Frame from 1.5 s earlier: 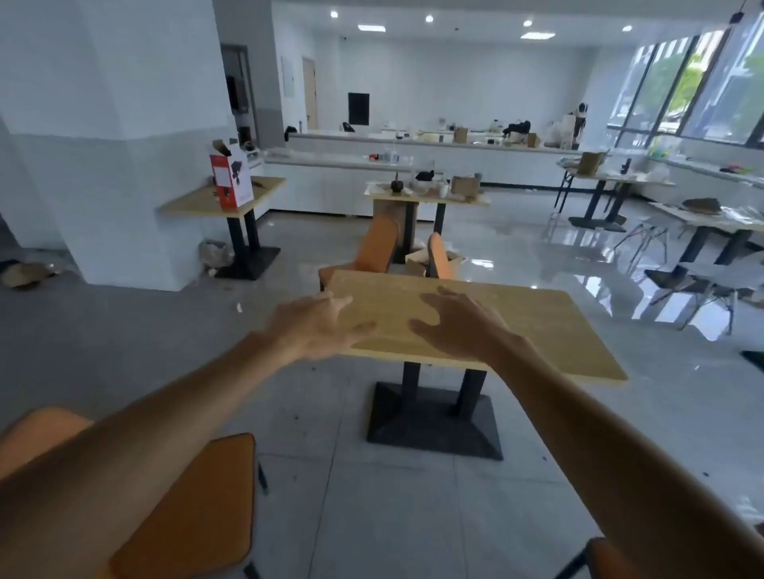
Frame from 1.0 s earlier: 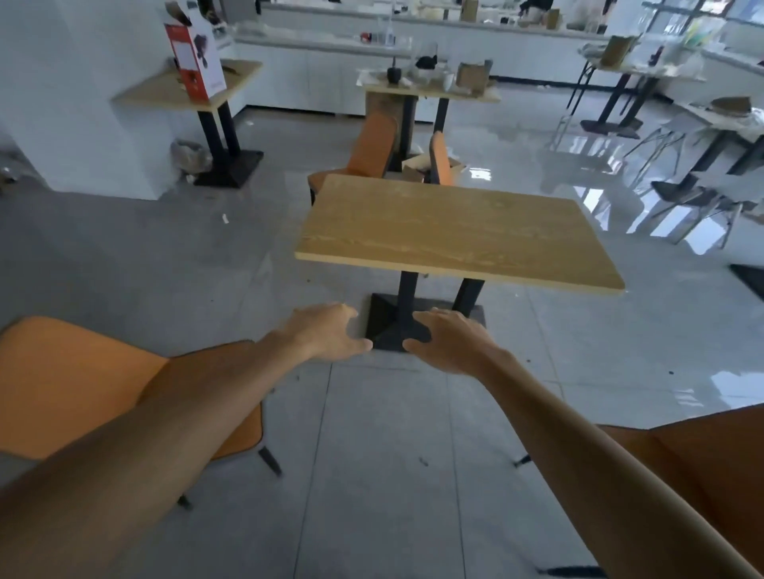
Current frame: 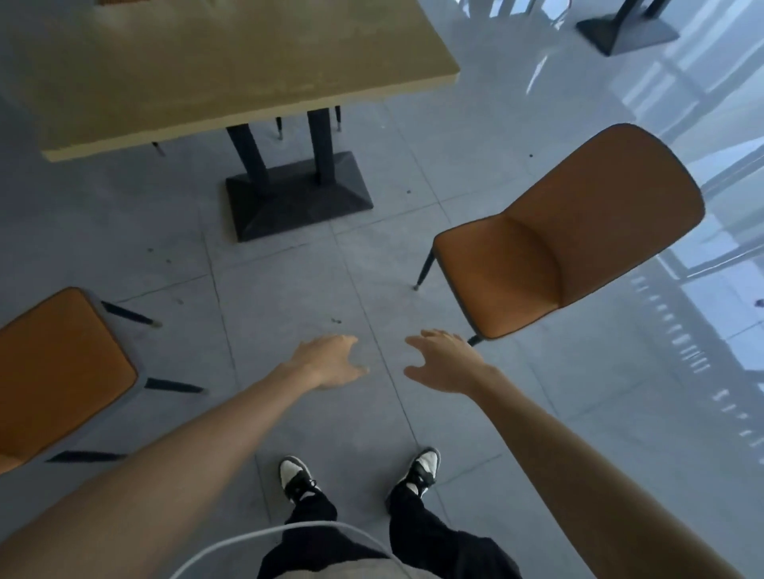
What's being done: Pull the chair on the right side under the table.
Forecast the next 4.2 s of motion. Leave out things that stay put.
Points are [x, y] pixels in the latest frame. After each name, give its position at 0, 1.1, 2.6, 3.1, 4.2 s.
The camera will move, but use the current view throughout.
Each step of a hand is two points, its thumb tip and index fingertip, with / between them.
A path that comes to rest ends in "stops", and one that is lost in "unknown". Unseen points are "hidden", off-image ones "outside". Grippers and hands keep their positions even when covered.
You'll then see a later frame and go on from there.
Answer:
orange chair with grey back: [543, 253] [543, 253] [536, 252] [489, 241] [395, 162]
left hand: [369, 367]/[352, 334] [689, 195]/[640, 165] [670, 232]/[646, 219] [575, 215]/[557, 198] [378, 136]/[387, 122]
right hand: [405, 364]/[408, 331] [690, 178]/[684, 146] [653, 182]/[637, 177] [585, 161]/[573, 167] [441, 101]/[433, 100]

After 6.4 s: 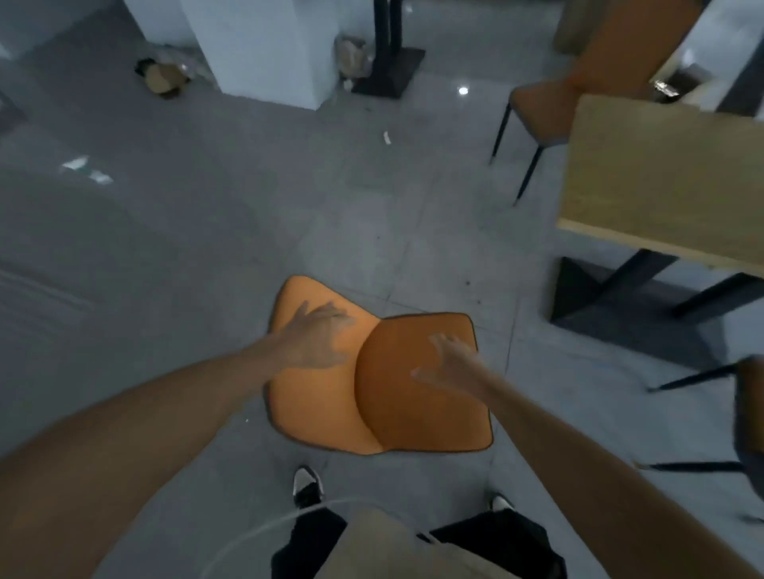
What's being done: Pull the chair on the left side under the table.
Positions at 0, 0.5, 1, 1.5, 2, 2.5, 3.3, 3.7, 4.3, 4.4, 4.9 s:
orange chair with grey back: [372, 380] [380, 370] [386, 370] [418, 390] [497, 389] [554, 381] [689, 375] [700, 394] [682, 441] [689, 446] [696, 438]

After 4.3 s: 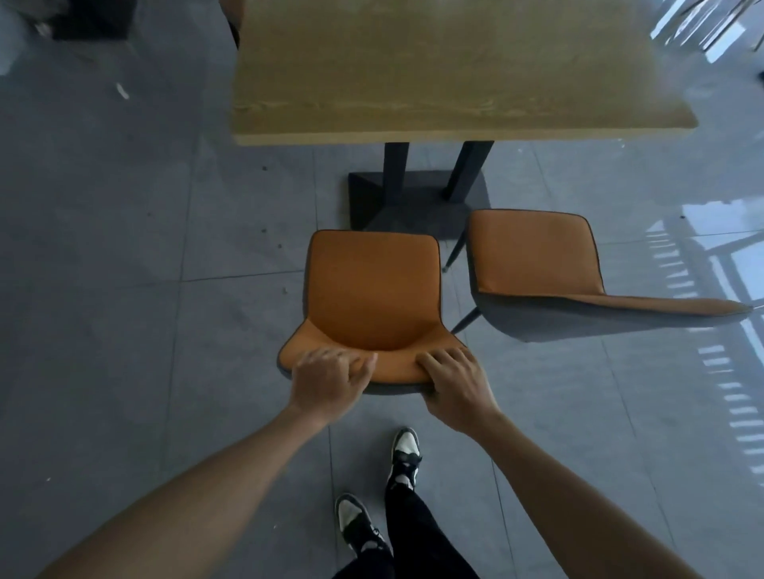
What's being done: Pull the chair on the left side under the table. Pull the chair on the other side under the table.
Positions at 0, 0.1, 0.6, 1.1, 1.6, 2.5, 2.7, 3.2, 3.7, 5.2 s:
orange chair with grey back: [372, 313] [372, 315] [370, 308] [372, 269] [363, 269] [354, 172] stops
left hand: [371, 352]/[352, 372] [364, 348]/[348, 382] [354, 345]/[336, 373] [358, 290]/[342, 318] [340, 289]/[328, 315] [68, 60]/[72, 61] outside outside outside outside
right hand: [428, 390]/[422, 369] [415, 397]/[413, 363] [419, 352]/[427, 375] [422, 304]/[428, 320] [391, 286]/[393, 298] [118, 68]/[142, 73] outside/[124, 4] outside outside outside

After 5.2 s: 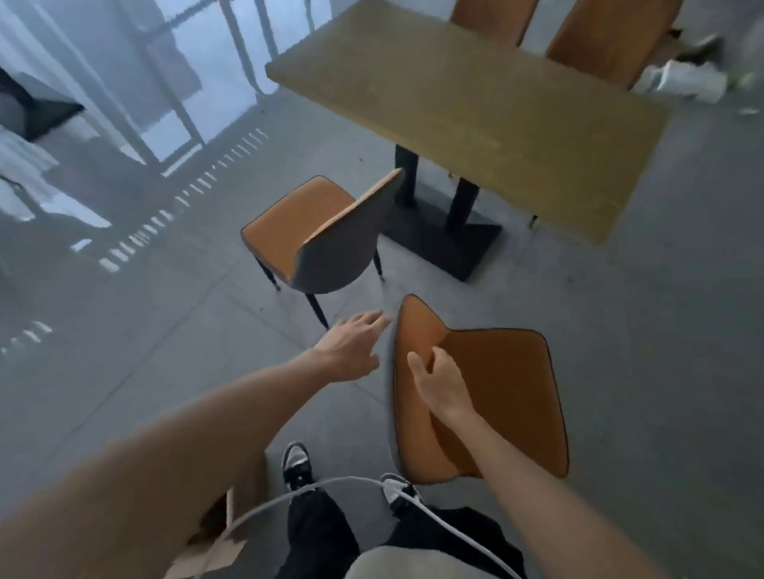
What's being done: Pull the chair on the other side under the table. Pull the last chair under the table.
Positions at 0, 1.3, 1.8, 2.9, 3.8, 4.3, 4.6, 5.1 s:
orange chair with grey back: [468, 394] [451, 368] [440, 306] [468, 307] [458, 301] stops
orange chair with grey back: [322, 236] [322, 236] [322, 236] [322, 236] [324, 223] [314, 224] [296, 217] [285, 216]
left hand: [378, 356]/[390, 310] [368, 362]/[350, 366] [380, 310]/[370, 323] [429, 279]/[414, 294] [362, 227]/[362, 202] [326, 231]/[346, 210] [240, 228]/[281, 218] [212, 198]/[226, 209]
right hand: [412, 351]/[434, 347] [386, 397]/[390, 421] [419, 313]/[428, 338] [487, 313]/[493, 333] [366, 169]/[373, 176] [351, 178]/[356, 198] [298, 202]/[299, 226] [236, 208]/[239, 224]

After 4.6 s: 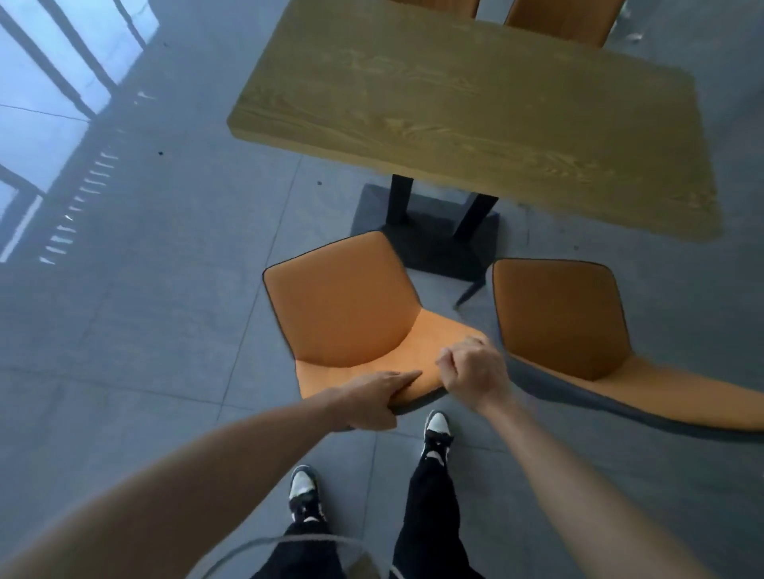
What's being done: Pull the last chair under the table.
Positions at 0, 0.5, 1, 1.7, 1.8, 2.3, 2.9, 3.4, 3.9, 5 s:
orange chair with grey back: [575, 349] [575, 349] [575, 349] [575, 349] [575, 349] [574, 342] [516, 339] [512, 330] [508, 328] [511, 313]
orange chair with grey back: [364, 325] [358, 329] [361, 322] [357, 304] [358, 303] [354, 303] [351, 304] [351, 304] [350, 304] [356, 284]
left hand: [386, 417]/[417, 368] [335, 399]/[334, 388] [341, 366]/[307, 384] [425, 379]/[395, 373] [452, 404]/[423, 372] [414, 378]/[430, 366] [417, 378]/[431, 370] [413, 378]/[426, 373] [417, 378]/[427, 374] [429, 335]/[439, 334]
right hand: [448, 347]/[458, 375] [371, 393]/[375, 408] [381, 376]/[383, 393] [517, 374]/[530, 365] [561, 383]/[585, 370] [623, 411]/[619, 407] [513, 393]/[512, 393] [509, 380]/[506, 378] [502, 375]/[500, 377] [513, 347]/[509, 350]

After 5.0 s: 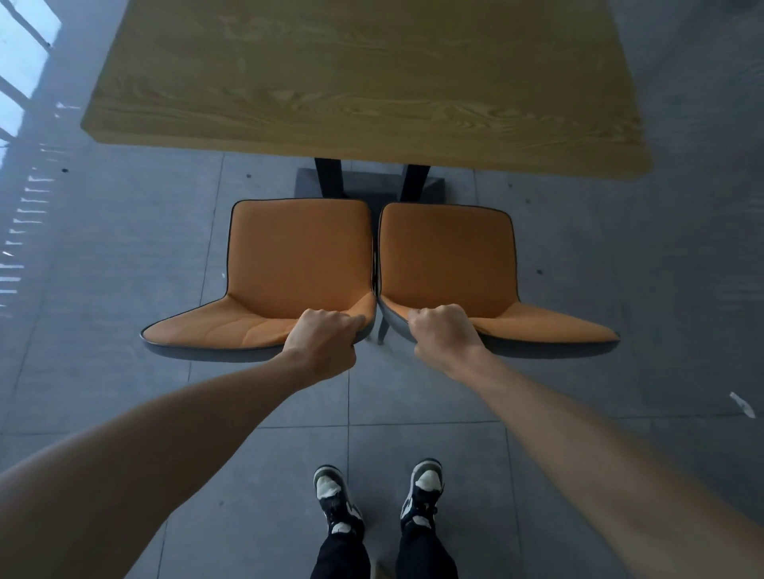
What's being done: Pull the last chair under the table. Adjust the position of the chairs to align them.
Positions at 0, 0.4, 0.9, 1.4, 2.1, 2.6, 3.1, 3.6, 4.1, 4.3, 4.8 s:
orange chair with grey back: [460, 283] [456, 263] [456, 269] [455, 269] [455, 267] [473, 280] [473, 280] [473, 280] hidden hidden hidden
orange chair with grey back: [292, 282] [290, 274] [287, 250] [291, 273] [292, 270] [317, 285] [317, 285] [317, 285] hidden hidden hidden
left hand: [339, 336]/[352, 332] [337, 324]/[351, 319] [342, 277]/[342, 281] [335, 320]/[351, 311] [344, 323]/[349, 311] [244, 294]/[250, 296] outside outside outside outside outside
right hand: [433, 332]/[428, 336] [429, 302]/[426, 307] [430, 308]/[423, 304] [419, 304]/[419, 308] [426, 307]/[426, 305] [268, 268]/[295, 265] outside/[19, 103] outside outside outside outside

